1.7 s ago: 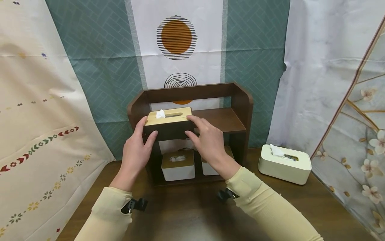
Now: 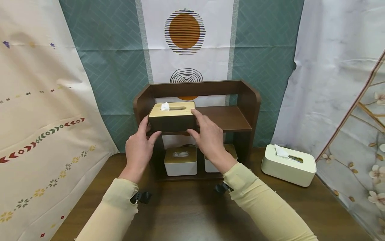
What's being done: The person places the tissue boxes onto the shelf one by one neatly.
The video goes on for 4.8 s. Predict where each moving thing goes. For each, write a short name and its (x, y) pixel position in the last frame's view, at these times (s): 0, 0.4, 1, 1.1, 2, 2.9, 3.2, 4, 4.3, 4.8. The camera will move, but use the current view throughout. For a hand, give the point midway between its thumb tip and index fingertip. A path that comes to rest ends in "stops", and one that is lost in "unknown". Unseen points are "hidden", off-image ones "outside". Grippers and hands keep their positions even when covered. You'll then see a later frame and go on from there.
left hand: (152, 125) (151, 125) (151, 124) (151, 125) (174, 138) (202, 148) (210, 151) (234, 158) (241, 160) (255, 165)
right hand: (188, 121) (187, 121) (188, 121) (190, 121) (207, 138) (235, 157) (245, 160) (274, 165) (284, 167) (297, 169)

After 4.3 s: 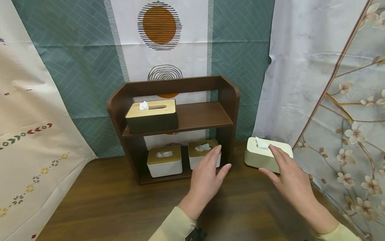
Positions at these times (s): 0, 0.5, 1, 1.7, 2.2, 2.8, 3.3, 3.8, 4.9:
pale green tissue box: (268, 155) (268, 155) (268, 155) (268, 155) (268, 155) (268, 155) (268, 154) (269, 154) (273, 162)
left hand: (224, 156) (237, 160) (246, 161) (249, 155) (249, 153) (250, 153) (249, 155) (251, 157) (252, 165)
right hand: (264, 159) (275, 160) (284, 161) (289, 162) (288, 159) (286, 158) (286, 158) (283, 159) (289, 168)

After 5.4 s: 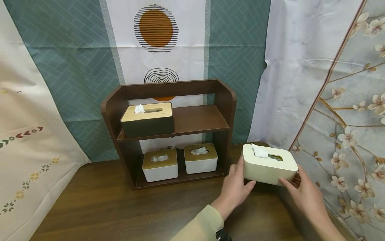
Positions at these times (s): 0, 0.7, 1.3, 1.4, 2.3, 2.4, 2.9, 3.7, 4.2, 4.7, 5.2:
pale green tissue box: (269, 164) (265, 161) (259, 157) (257, 157) (225, 140) (221, 137) (210, 123) (205, 118) (204, 116) (203, 114) (202, 113)
left hand: (247, 169) (238, 166) (230, 166) (228, 166) (194, 154) (191, 152) (182, 135) (181, 125) (181, 124) (179, 127) (180, 129)
right hand: (285, 170) (281, 168) (276, 164) (275, 163) (245, 146) (242, 143) (231, 127) (226, 120) (225, 122) stops

